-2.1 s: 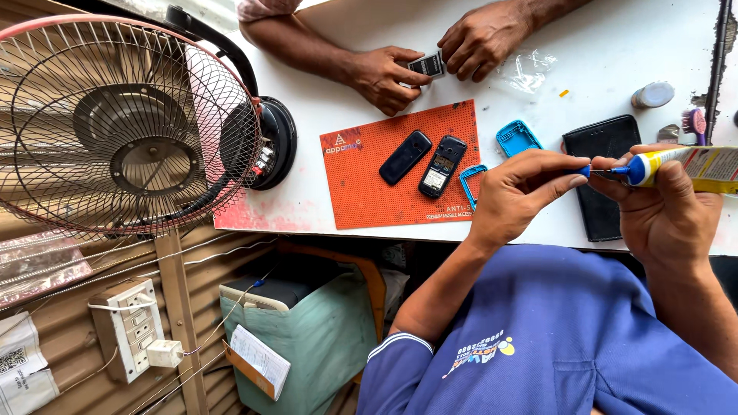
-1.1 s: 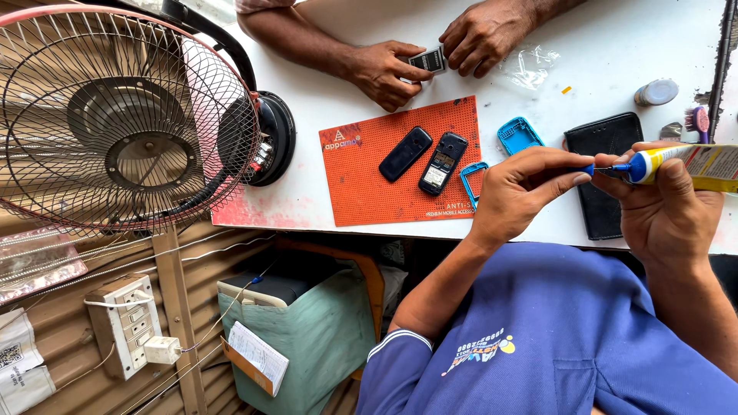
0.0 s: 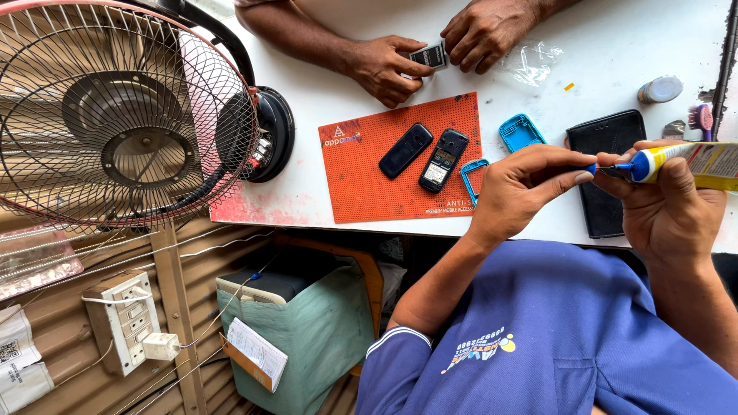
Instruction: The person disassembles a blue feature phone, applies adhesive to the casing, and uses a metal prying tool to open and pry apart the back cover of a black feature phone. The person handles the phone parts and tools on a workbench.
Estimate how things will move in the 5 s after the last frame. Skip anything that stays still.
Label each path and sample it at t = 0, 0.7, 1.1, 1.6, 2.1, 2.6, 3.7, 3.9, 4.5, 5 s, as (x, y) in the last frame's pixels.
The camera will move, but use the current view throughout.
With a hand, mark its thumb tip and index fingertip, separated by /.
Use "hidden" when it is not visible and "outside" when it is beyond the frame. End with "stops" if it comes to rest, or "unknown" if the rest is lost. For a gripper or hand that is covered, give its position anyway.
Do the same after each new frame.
yellow and white glue tube: (690, 165) (677, 174) (648, 130) (666, 156) (649, 128) (603, 122) stops
small blue glue cap: (589, 169) (598, 172) (593, 174) (587, 177) (613, 191) (638, 171) stops
blue phone front casing with keypad: (473, 180) (473, 180) (473, 180) (473, 180) (473, 180) (469, 196) (489, 225) (490, 227) (491, 232) (496, 238)
left hand: (581, 180)/(584, 166) (586, 182)/(590, 165) (585, 194)/(604, 188) (577, 181)/(579, 191) (540, 189)/(540, 163) (478, 189)/(456, 167) (497, 197)/(496, 183) (499, 198)/(498, 185) (498, 202)/(498, 189) (504, 213)/(503, 205)
right hand: (679, 165)/(646, 161) (639, 170)/(625, 159) (620, 154)/(606, 161) (633, 164)/(611, 162) (621, 153)/(622, 155) (514, 159)/(515, 154) (518, 187)/(511, 176) (520, 188)/(515, 177) (519, 196)/(510, 184) (530, 202)/(523, 191)

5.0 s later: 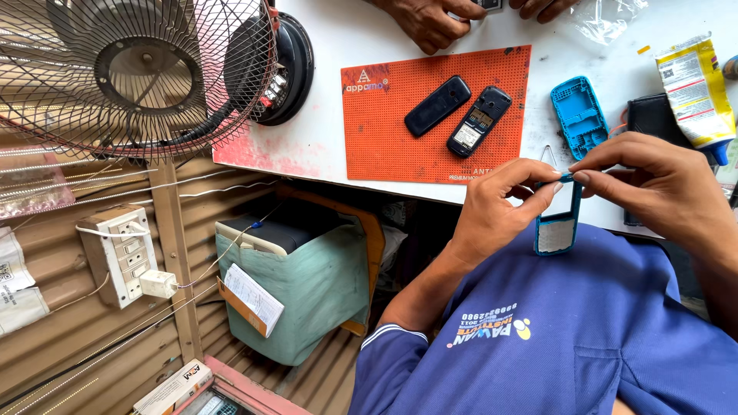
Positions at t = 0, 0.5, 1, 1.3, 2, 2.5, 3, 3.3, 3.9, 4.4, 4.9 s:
yellow and white glue tube: (696, 92) (696, 92) (696, 92) (696, 92) (696, 92) (700, 92) (569, 132) (527, 120) (539, 145) hidden hidden
small blue glue cap: (721, 156) (721, 156) (721, 156) (721, 156) (720, 158) (719, 159) (620, 169) (582, 157) (612, 159) hidden hidden
blue phone front casing with keypad: (558, 214) (562, 220) (565, 222) (565, 221) (544, 199) (524, 169) stops
left hand: (558, 188)/(559, 178) (563, 198)/(563, 189) (564, 202)/(564, 195) (563, 199)/(565, 189) (539, 171)/(536, 157) (523, 137)/(520, 127) (589, 169)/(589, 131) (546, 138)/(557, 124) (587, 170)/(584, 133) (510, 138)/(503, 121) (492, 141)/(467, 113)
right hand: (587, 179)/(580, 167) (588, 186)/(580, 173) (592, 194)/(582, 185) (590, 191)/(582, 182) (664, 146)/(663, 143) (688, 152)/(717, 135) (603, 188)/(623, 153) (702, 161)/(716, 148) (611, 171)/(623, 155) outside (681, 182)/(683, 174)

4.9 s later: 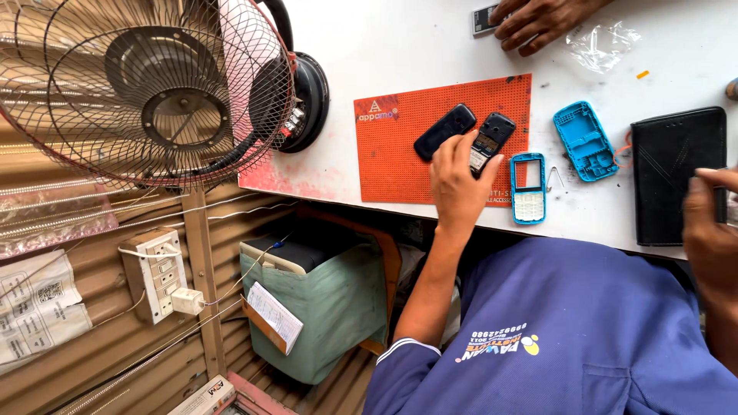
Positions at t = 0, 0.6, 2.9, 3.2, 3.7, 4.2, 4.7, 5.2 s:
black feature phone body: (488, 143) (486, 155) hidden outside (477, 240) (430, 241) (453, 235) (461, 237)
long grey metal screwdriver tool: hidden hidden hidden hidden (660, 297) (490, 182) (525, 203) (527, 227)
right hand: (696, 194)/(698, 186) (572, 192)/(573, 177) outside outside (658, 309)/(672, 269) (475, 212)/(477, 166) (491, 208)/(516, 184) (488, 225)/(515, 212)

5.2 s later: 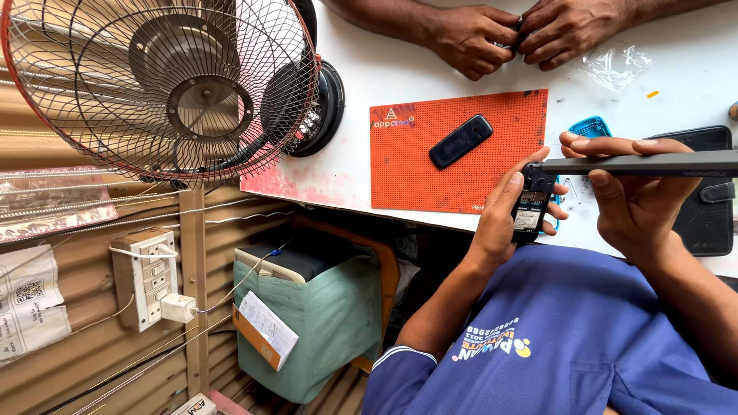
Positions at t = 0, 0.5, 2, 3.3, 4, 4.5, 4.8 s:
black feature phone body: (532, 203) (538, 193) (536, 192) (529, 191) (533, 186) stops
left hand: (515, 171)/(545, 149) (525, 169)/(542, 141) (520, 165)/(543, 141) (510, 165)/(541, 146) (515, 163)/(531, 137) (516, 163)/(536, 139) (517, 163)/(537, 139)
right hand: (591, 171)/(634, 148) (602, 166)/(649, 153) (601, 161)/(642, 145) (582, 177)/(620, 157) (588, 172)/(624, 159) (592, 171)/(629, 157) (595, 171)/(631, 157)

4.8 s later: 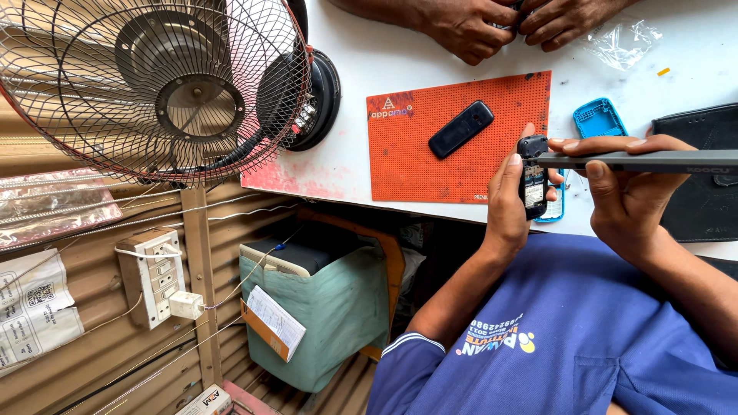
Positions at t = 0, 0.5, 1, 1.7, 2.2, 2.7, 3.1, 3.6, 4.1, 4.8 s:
black feature phone body: (533, 178) (531, 178) (528, 181) (532, 182) (532, 180) (533, 180) (533, 181) (532, 181) (531, 182) (529, 163)
long grey metal screwdriver tool: (646, 161) (644, 160) (649, 157) (660, 149) (657, 154) (657, 154) (660, 154) (660, 152) (659, 147) (614, 135)
left hand: (513, 155)/(534, 128) (511, 156)/(533, 130) (504, 155)/(539, 135) (507, 155)/(547, 139) (509, 158)/(544, 137) (509, 156)/(544, 137) (509, 156)/(544, 137) (509, 156)/(544, 137) (505, 157)/(542, 137) (519, 159)/(530, 130)
right hand: (591, 163)/(629, 148) (589, 164)/(628, 148) (609, 157)/(652, 142) (613, 152)/(656, 135) (609, 153)/(652, 138) (604, 153)/(643, 138) (604, 153)/(644, 138) (605, 153)/(647, 137) (603, 150)/(646, 133) (586, 132)/(570, 133)

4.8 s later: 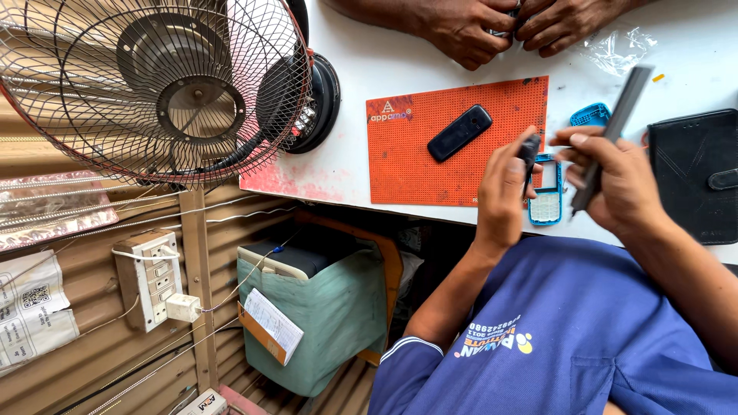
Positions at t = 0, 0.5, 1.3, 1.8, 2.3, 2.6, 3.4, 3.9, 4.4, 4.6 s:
black feature phone body: (527, 165) (517, 154) (450, 136) (437, 154) (430, 152) (426, 153) (424, 145) (428, 135) stops
black phone back cover: (459, 133) (459, 133) (464, 119) (472, 147) (458, 149) (455, 150) (462, 150) stops
long grey metal screwdriver tool: (610, 138) (626, 138) (631, 144) (544, 135) (504, 136) (495, 136) (498, 112) (469, 141) (474, 141) (477, 143)
left hand: (517, 161)/(528, 133) (514, 164)/(512, 137) (463, 143)/(442, 108) (449, 151)/(438, 135) (439, 148)/(428, 134) (436, 149)/(426, 136) (437, 148)/(416, 129) (440, 140)/(417, 123) stops
right hand: (582, 135)/(567, 136) (603, 131)/(575, 128) (606, 142)/(577, 141) (522, 143)/(499, 136) (481, 151)/(460, 132) (477, 156)/(456, 129) (491, 142)/(480, 130) (478, 157)/(467, 140) (486, 158)/(479, 144) (488, 162)/(474, 143)

